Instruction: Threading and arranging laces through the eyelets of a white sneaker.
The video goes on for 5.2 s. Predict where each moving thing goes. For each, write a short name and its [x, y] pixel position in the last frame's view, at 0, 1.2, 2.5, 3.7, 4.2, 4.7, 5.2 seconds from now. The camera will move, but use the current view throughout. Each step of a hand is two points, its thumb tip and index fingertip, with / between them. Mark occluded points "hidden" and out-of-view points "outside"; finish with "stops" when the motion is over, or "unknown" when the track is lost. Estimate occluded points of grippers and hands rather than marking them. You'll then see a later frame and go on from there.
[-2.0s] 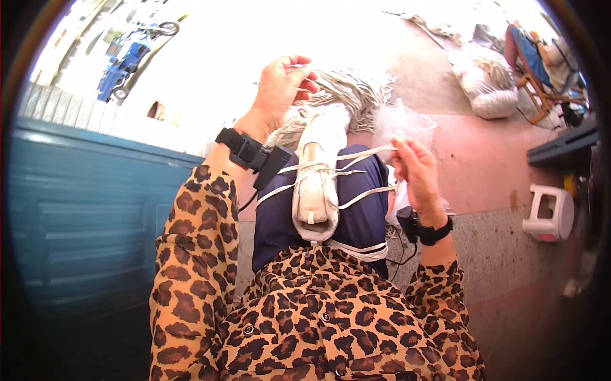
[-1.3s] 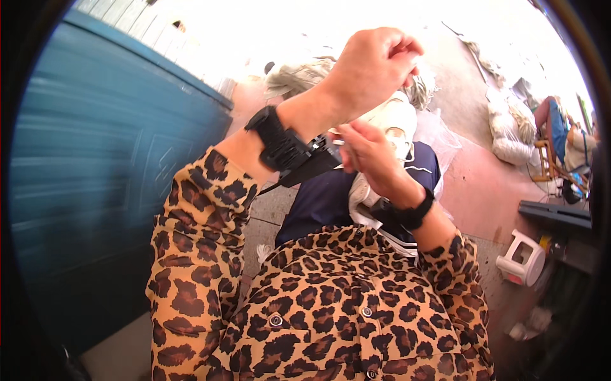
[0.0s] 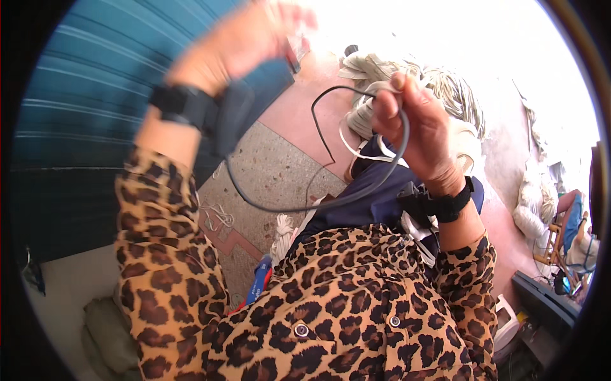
white shoelace: [368, 152] [436, 164] [466, 180] [488, 186] [442, 171] [447, 171] [453, 174]
white sneaker upper: [458, 152] [458, 152] [458, 152] [458, 152] [458, 152] [458, 152] [448, 183]
left hand: [303, 35]/[317, 30] [228, 199]/[229, 199] [473, 166]/[474, 165] outside/[333, 2] [427, 164]/[423, 166] [432, 154]/[432, 153] [449, 169]/[445, 173]
right hand: [416, 78]/[402, 89] [411, 126]/[402, 131] [473, 187]/[465, 183] [518, 335]/[522, 325] outside [519, 314]/[522, 309] [453, 193]/[451, 191]

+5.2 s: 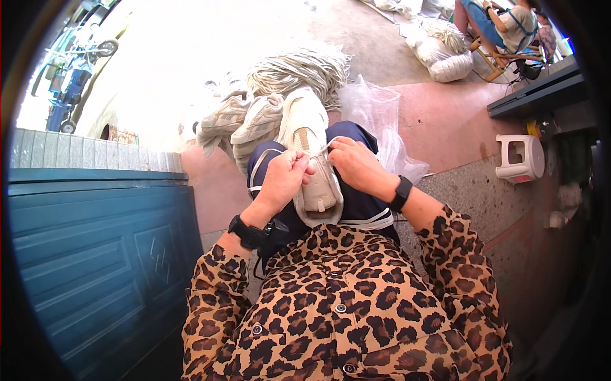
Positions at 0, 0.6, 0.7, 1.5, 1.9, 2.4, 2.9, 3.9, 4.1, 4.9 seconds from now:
white shoelace: [318, 153] [306, 150] [315, 152] [320, 156] [320, 156] [324, 151] [300, 164] [297, 151] [299, 151] [305, 150]
white sneaker upper: [314, 171] [309, 173] [313, 162] [311, 160] [312, 159] [313, 154] [307, 161] [312, 166] [315, 174] [312, 164]
left hand: [306, 159]/[310, 162] [308, 153]/[314, 154] [309, 155]/[315, 158] [322, 164]/[312, 165] [323, 164]/[312, 164] [318, 161]/[313, 161] [298, 169]/[293, 172] [290, 165]/[290, 163] [289, 165]/[287, 163] [294, 161]/[295, 159]
right hand: [336, 162]/[335, 162] [327, 157]/[326, 156] [328, 160]/[329, 162] [330, 166]/[330, 163] [329, 166]/[325, 162] [329, 165]/[322, 160] [309, 176]/[304, 169] [304, 151]/[308, 146] [309, 150]/[314, 147] [310, 150]/[314, 150]

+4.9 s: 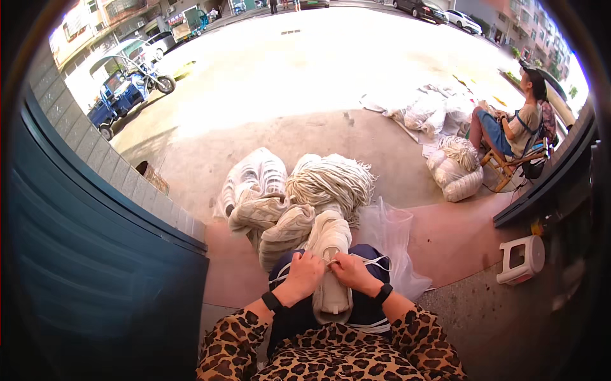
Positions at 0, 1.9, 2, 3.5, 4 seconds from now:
white shoelace: [328, 262] [316, 266] [319, 267] [339, 256] [335, 264]
left hand: [318, 270]/[319, 268] [315, 275]/[314, 274] [316, 275]/[315, 274] [334, 259]/[337, 257] [333, 271]/[330, 270]
right hand: [333, 263]/[335, 263] [326, 280]/[326, 279] [327, 281]/[328, 279] [355, 254]/[344, 256] [336, 267]/[332, 267]

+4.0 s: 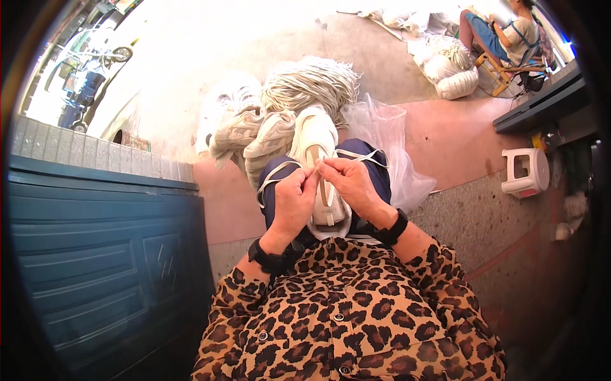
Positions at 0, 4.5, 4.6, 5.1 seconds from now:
white shoelace: [319, 164] [334, 176] [330, 172] [324, 171]
right hand: [321, 167]/[317, 169] [349, 203]/[350, 198] [341, 200]/[343, 197] [326, 208]/[329, 206]

